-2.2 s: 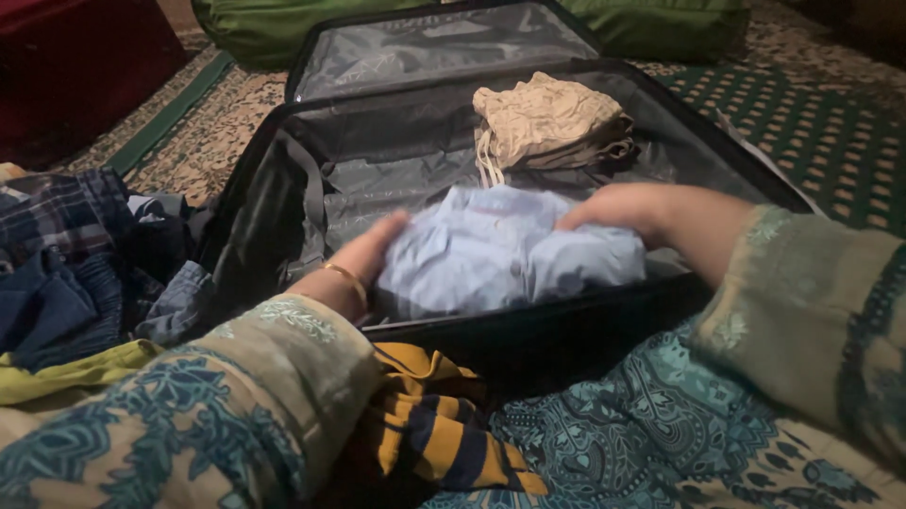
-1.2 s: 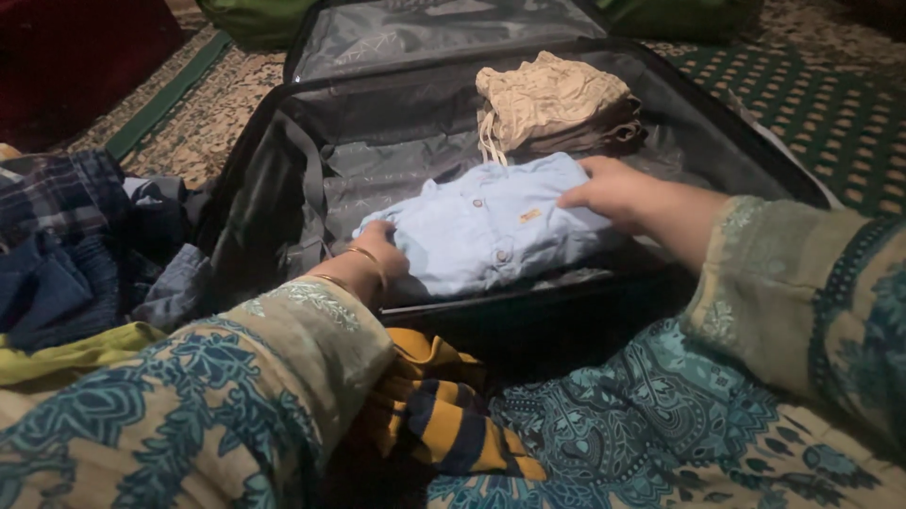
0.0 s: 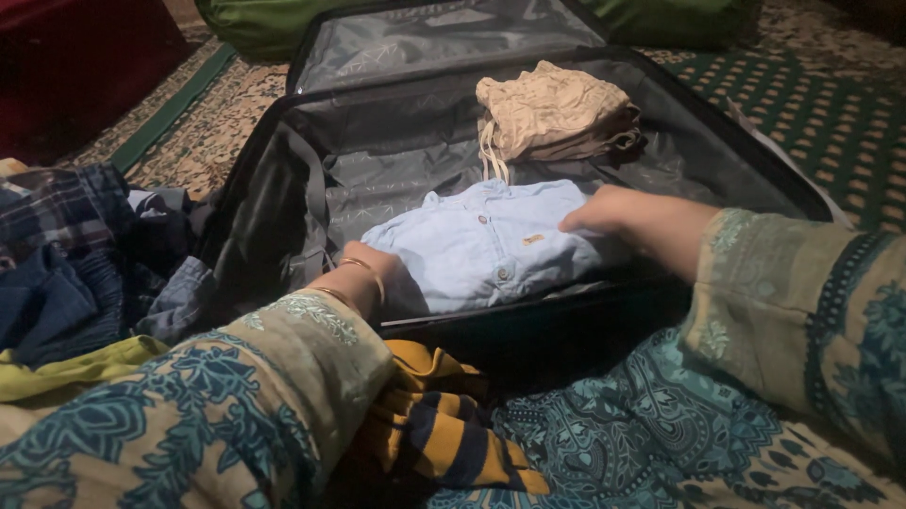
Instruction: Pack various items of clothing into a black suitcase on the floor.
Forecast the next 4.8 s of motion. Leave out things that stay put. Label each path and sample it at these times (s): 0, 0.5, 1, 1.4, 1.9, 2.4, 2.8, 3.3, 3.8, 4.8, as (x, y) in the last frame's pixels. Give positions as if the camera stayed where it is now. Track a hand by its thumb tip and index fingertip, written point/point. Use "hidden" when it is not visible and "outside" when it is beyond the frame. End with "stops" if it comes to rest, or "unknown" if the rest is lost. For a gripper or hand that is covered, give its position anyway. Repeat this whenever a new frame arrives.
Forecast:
light blue button shirt: (484, 245) (488, 230) (452, 238) (425, 215) (429, 205) (478, 176) (509, 176) (534, 182) (544, 199) (575, 200)
left hand: (399, 263)/(374, 247) (407, 250)/(407, 221) (409, 200)/(410, 225) (426, 233)/(398, 239) (434, 243)/(412, 224) (470, 229)/(466, 160) (500, 233)/(528, 180) (490, 175)/(469, 200) (502, 212)/(466, 198) (502, 250)/(472, 224)
right hand: (562, 227)/(585, 221) (567, 208)/(576, 204) (483, 209)/(474, 181) (442, 301)/(419, 257) (440, 283)/(425, 216) (482, 164)/(467, 181) (538, 175)/(522, 177) (587, 172)/(568, 162) (572, 197)/(563, 193) (616, 187)/(631, 177)

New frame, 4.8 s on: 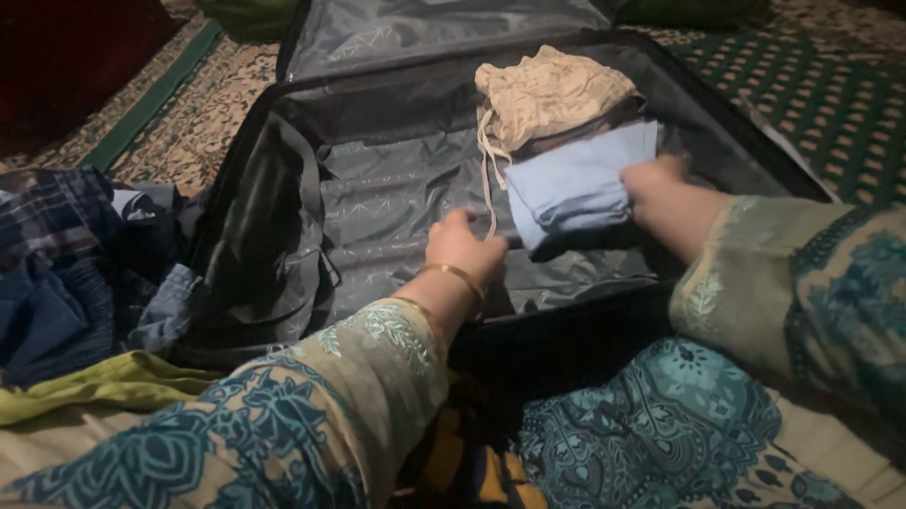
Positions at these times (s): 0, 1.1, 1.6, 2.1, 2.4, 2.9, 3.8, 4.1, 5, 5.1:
light blue button shirt: (578, 187) (572, 177) (573, 174) (564, 171) (566, 178) (564, 204) stops
blue denim shorts: (50, 318) (50, 318) (50, 318) (50, 318) (50, 318) (50, 318) (50, 318) (50, 318) outside outside
left hand: (501, 240)/(470, 212) (518, 250)/(487, 230) (512, 251)/(489, 244) (511, 258)/(485, 243) (510, 256)/(485, 242) (455, 230)/(421, 219) (200, 255)/(107, 242) (179, 262)/(88, 259) (77, 283)/(48, 288) (125, 287)/(66, 293)
right hand: (620, 172)/(636, 162) (555, 197)/(582, 160) (530, 224)/(543, 193) (530, 215)/(537, 192) (527, 246)/(532, 200) (465, 264)/(450, 224) (384, 301)/(361, 235) (374, 309)/(353, 240) (380, 305)/(369, 265) (382, 307)/(372, 269)

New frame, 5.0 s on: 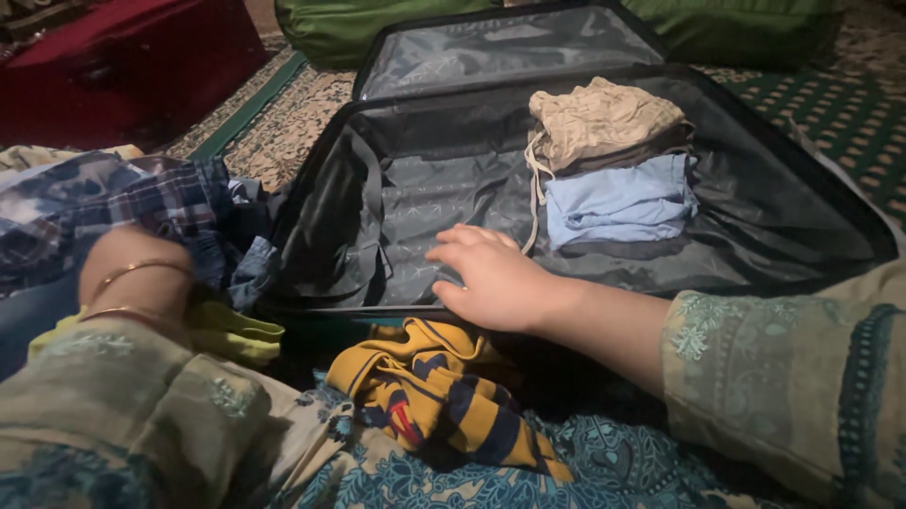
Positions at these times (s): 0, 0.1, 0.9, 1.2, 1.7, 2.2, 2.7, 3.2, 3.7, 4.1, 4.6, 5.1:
blue denim shorts: (50, 304) (69, 283) (164, 221) (454, 179) (494, 157) (505, 193) (599, 183) (614, 183) stops
left hand: (182, 257)/(157, 261) (221, 262)/(174, 264) (256, 185)/(256, 150) (416, 151)/(425, 119) (406, 116)/(422, 110) (438, 173)/(450, 190) (489, 195)/(495, 205) (518, 209)/(500, 177) (559, 259)/(550, 228) (563, 262)/(550, 233) (561, 259)/(546, 239) (558, 260)/(547, 242)
right hand: (440, 290)/(431, 255) (442, 292)/(434, 259) (444, 284)/(442, 260) (506, 191)/(486, 209) (567, 147)/(520, 159) (563, 167)/(546, 173) (651, 154)/(649, 159) (678, 153)/(686, 150) (590, 240)/(606, 174) (582, 215)/(616, 171) (585, 228)/(596, 176) (585, 231)/(592, 175)

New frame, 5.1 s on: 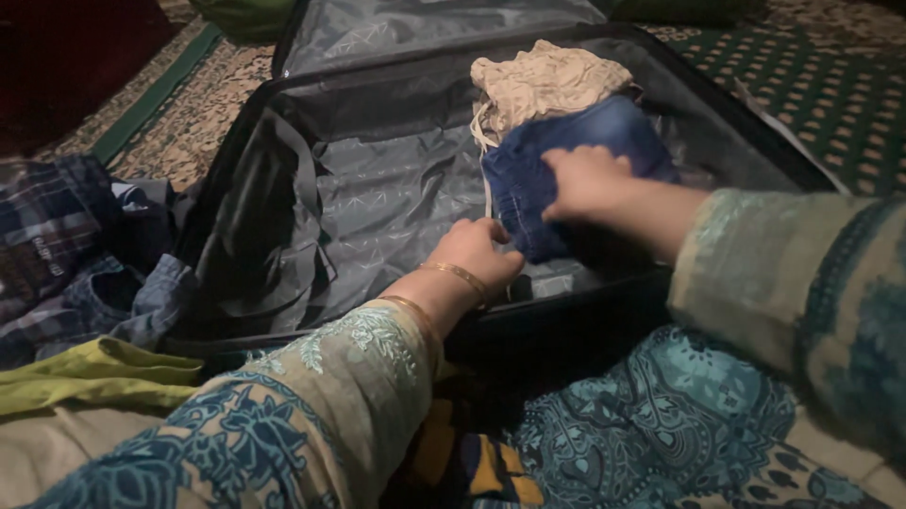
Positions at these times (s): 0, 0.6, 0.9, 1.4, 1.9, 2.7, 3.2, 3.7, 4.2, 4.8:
blue denim shorts: (573, 173) (568, 161) (564, 166) (565, 170) (568, 170) (646, 171) stops
plaid shirt with denim collar: (50, 243) (50, 243) (50, 243) (50, 243) (50, 243) (50, 243) (50, 243) (50, 243) (94, 240) (340, 249)
left hand: (515, 258)/(503, 236) (521, 263)/(509, 241) (519, 261)/(509, 241) (514, 263)/(504, 246) (513, 258)/(506, 246) (445, 226)/(403, 207) (266, 235)/(202, 231) (193, 245)/(108, 272) (282, 134)/(236, 149) (474, 196)/(475, 189)
right hand: (545, 220)/(550, 156) (539, 193)/(547, 151) (521, 174)/(537, 121) (526, 194)/(544, 148) (529, 194)/(560, 149) (467, 261)/(462, 202) (451, 267)/(444, 211) (444, 268)/(434, 206) (429, 261)/(430, 198) (494, 168)/(490, 166)

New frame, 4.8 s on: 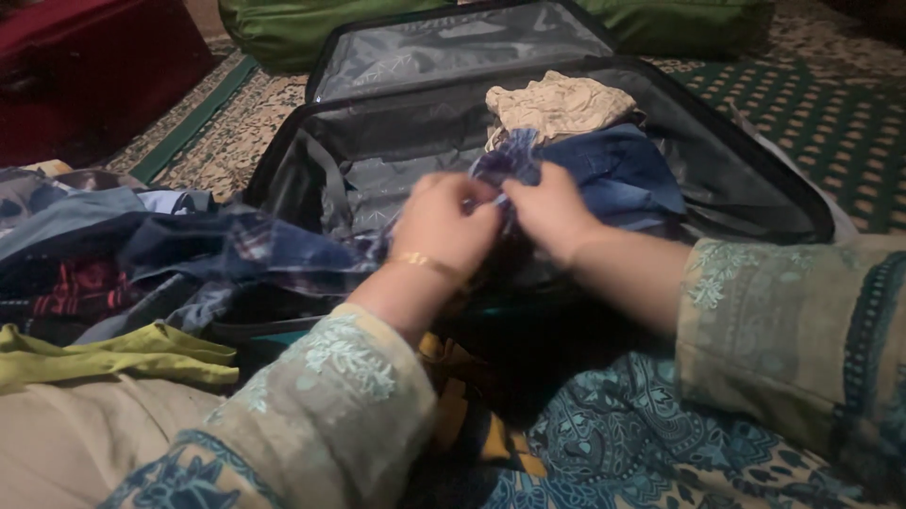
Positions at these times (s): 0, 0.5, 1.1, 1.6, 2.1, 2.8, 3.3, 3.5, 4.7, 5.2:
plaid shirt with denim collar: (361, 254) (458, 232) (460, 242) (455, 237) (471, 228) (478, 242) (487, 237) (482, 222) (481, 220) (469, 227)
left hand: (487, 204)/(487, 199) (341, 250)/(298, 238) (378, 228)/(374, 222) (373, 158)/(371, 139) (390, 226)/(389, 245) (426, 227)/(434, 248) (437, 241)/(445, 269) (445, 243)/(456, 272) (416, 171)/(418, 175) (387, 154)/(350, 113)
right hand: (504, 181)/(501, 179) (546, 163)/(564, 117) (500, 187)/(495, 172) (491, 204)/(468, 191) (515, 158)/(483, 169) (489, 215)/(462, 200) (513, 152)/(486, 165) (511, 141)/(484, 157) (535, 120)/(484, 157) (501, 191)/(494, 185)

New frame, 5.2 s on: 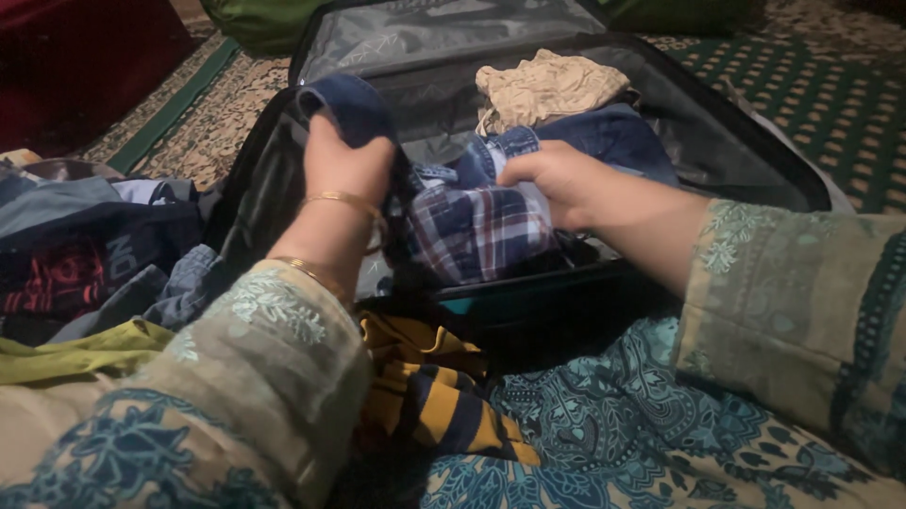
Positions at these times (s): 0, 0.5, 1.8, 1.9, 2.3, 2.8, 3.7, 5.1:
plaid shirt with denim collar: (467, 215) (476, 212) (475, 178) (479, 190) (478, 207) (483, 207) (506, 194) (499, 195)
left hand: (383, 140)/(343, 98) (395, 177)/(405, 189) (395, 128)/(351, 73) (406, 150)/(363, 113) (409, 176)/(347, 150) (396, 167)/(405, 155) (437, 193)/(445, 193) (452, 161)/(417, 134)
right hand: (501, 177)/(493, 171) (505, 152)/(490, 158) (518, 129)/(507, 100) (523, 134)/(510, 125) (520, 162)/(516, 155) (532, 115)/(522, 131) (505, 134)/(476, 141) (519, 128)/(516, 131)

